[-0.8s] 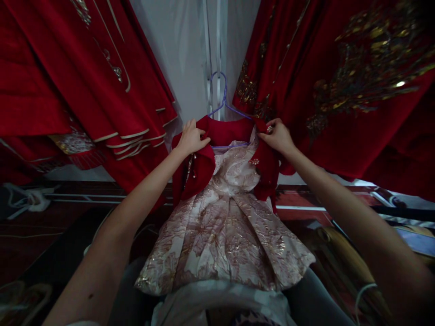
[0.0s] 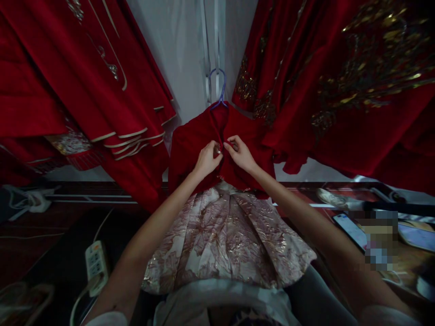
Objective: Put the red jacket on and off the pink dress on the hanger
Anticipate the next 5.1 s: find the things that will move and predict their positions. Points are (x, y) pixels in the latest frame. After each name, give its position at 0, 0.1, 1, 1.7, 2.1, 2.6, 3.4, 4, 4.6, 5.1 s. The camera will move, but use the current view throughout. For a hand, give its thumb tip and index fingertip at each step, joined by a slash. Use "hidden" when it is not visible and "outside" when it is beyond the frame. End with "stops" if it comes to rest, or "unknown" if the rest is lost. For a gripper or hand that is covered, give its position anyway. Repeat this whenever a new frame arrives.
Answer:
red jacket with flower clasps: (222, 156) (222, 157) (222, 158) (222, 159) (222, 157) (218, 142) (207, 149) stops
left hand: (220, 154)/(221, 149) (219, 156)/(219, 149) (220, 155)/(218, 154) (223, 156)/(224, 155) (224, 152)/(225, 153) (221, 145)/(224, 150) (192, 165)/(190, 162) (199, 161)/(193, 158) (193, 161)/(191, 162) (187, 160)/(189, 162)
right hand: (223, 145)/(226, 144) (226, 146)/(228, 143) (225, 151)/(225, 147) (225, 152)/(224, 145) (226, 152)/(223, 142) (231, 158)/(227, 133) (235, 168)/(231, 160) (232, 168)/(226, 160) (232, 172)/(232, 170) (221, 176)/(225, 173)

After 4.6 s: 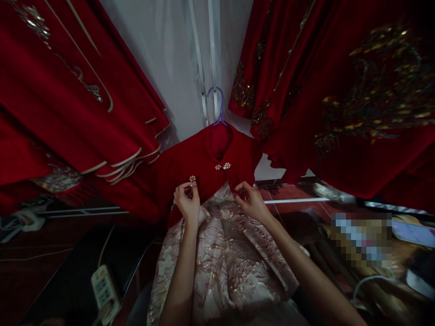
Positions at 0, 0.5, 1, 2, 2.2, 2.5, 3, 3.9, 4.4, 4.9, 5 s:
red jacket with flower clasps: (209, 170) (213, 179) (211, 170) (211, 171) (211, 167) stops
left hand: (195, 184)/(193, 184) (190, 187)/(192, 189) (189, 179)/(186, 179) (191, 190)/(191, 181) (194, 186)/(194, 180) (196, 183)/(197, 178) (197, 182)/(196, 178) (198, 184)/(198, 179) (200, 185)/(199, 181) (192, 195)/(190, 187) (192, 201)/(189, 191)
right hand: (236, 194)/(236, 191) (230, 219)/(234, 214) (225, 193)/(227, 189) (194, 188)/(198, 178) (197, 183)/(201, 178) (197, 181)/(203, 177) (203, 182)/(206, 179) (203, 181)/(205, 179) (203, 181)/(204, 179) (219, 186)/(213, 183) (220, 193)/(216, 189)

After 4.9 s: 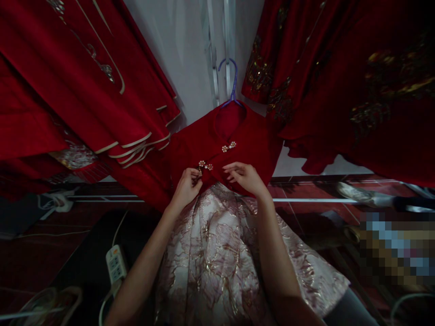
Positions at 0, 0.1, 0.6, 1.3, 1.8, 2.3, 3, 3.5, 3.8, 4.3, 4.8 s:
left hand: (201, 181)/(199, 173) (201, 187)/(198, 178) (198, 187)/(197, 179) (213, 197)/(212, 195) (206, 190)/(205, 185) (208, 192)/(206, 189) (211, 191)/(210, 187) (211, 191)/(206, 186) (210, 191)/(207, 188) (213, 190)/(210, 190) (214, 189)/(212, 187)
right hand: (230, 172)/(223, 169) (230, 179)/(226, 175) (227, 192)/(227, 189) (221, 187)/(224, 184) (207, 180)/(210, 178) (211, 187)/(212, 184) (213, 187)/(211, 185) (217, 184)/(216, 180) (230, 172)/(229, 170) (217, 187)/(216, 184) (218, 192)/(219, 187)

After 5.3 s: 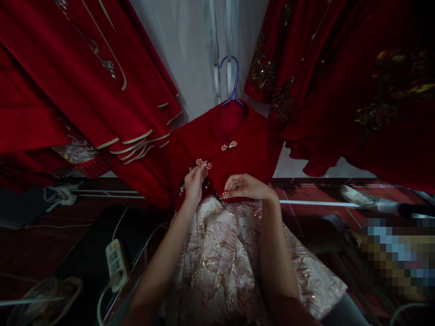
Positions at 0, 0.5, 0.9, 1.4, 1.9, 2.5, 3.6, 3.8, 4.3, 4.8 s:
red jacket with flower clasps: (224, 156) (230, 156) (236, 159) (236, 157) (236, 157) (237, 116) (174, 188) stops
pink brocade dress: (228, 252) (228, 252) (228, 252) (228, 252) (228, 252) (228, 252) (233, 238) (232, 236) (234, 242) (234, 245)
left hand: (204, 165)/(206, 162) (219, 157)/(220, 158) (234, 149)/(232, 144) (233, 146)/(236, 144) (223, 148)/(216, 126) (169, 129)/(173, 123) (179, 147)/(181, 143) (190, 126)/(193, 124) unknown
right hand: (227, 197)/(226, 191) (227, 200)/(225, 194) (229, 201)/(227, 196) (228, 202)/(227, 196) (224, 139)/(235, 132) (278, 117)/(279, 110) (289, 127)/(286, 130) (291, 128)/(289, 128) (298, 150)/(302, 153) (296, 132)/(294, 132)

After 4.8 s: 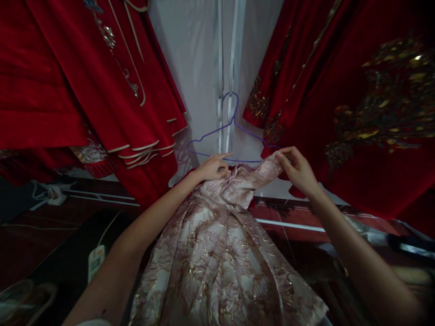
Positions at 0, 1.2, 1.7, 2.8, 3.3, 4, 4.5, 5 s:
red jacket with flower clasps: (178, 196) (178, 196) (178, 196) (178, 196) (173, 198) (168, 177) (191, 180) (188, 176)
left hand: (229, 173)/(227, 175) (227, 181)/(225, 183) (230, 183)/(228, 183) (188, 144)/(190, 146) (186, 174)/(187, 171) (176, 135)/(177, 140) (212, 134)/(209, 137) (206, 144)/(205, 146)
right hand: (279, 155)/(278, 156) (298, 166)/(299, 166) (291, 154)/(289, 154) (270, 142)/(273, 149) (271, 141)/(273, 149) (271, 139)/(276, 148) (262, 140)/(268, 152) (229, 156)/(236, 157)

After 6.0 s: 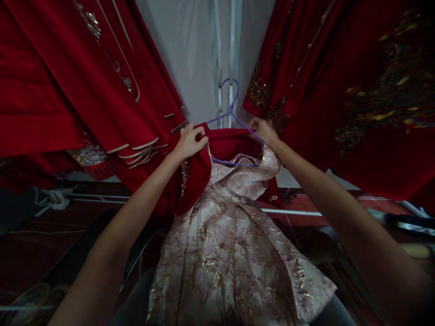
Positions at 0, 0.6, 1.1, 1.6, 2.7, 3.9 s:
red jacket with flower clasps: (198, 167) (202, 172) (232, 144) (226, 165) stops
left hand: (205, 138)/(202, 139) (208, 143)/(206, 142) (194, 136)/(192, 140) (222, 157)/(223, 149) (225, 162)/(225, 159) (227, 171)/(234, 171)
right hand: (244, 137)/(249, 132) (294, 142)/(294, 138) (259, 138)/(267, 133) (232, 146)/(231, 146) (228, 156)/(228, 154) (237, 175)/(240, 164)

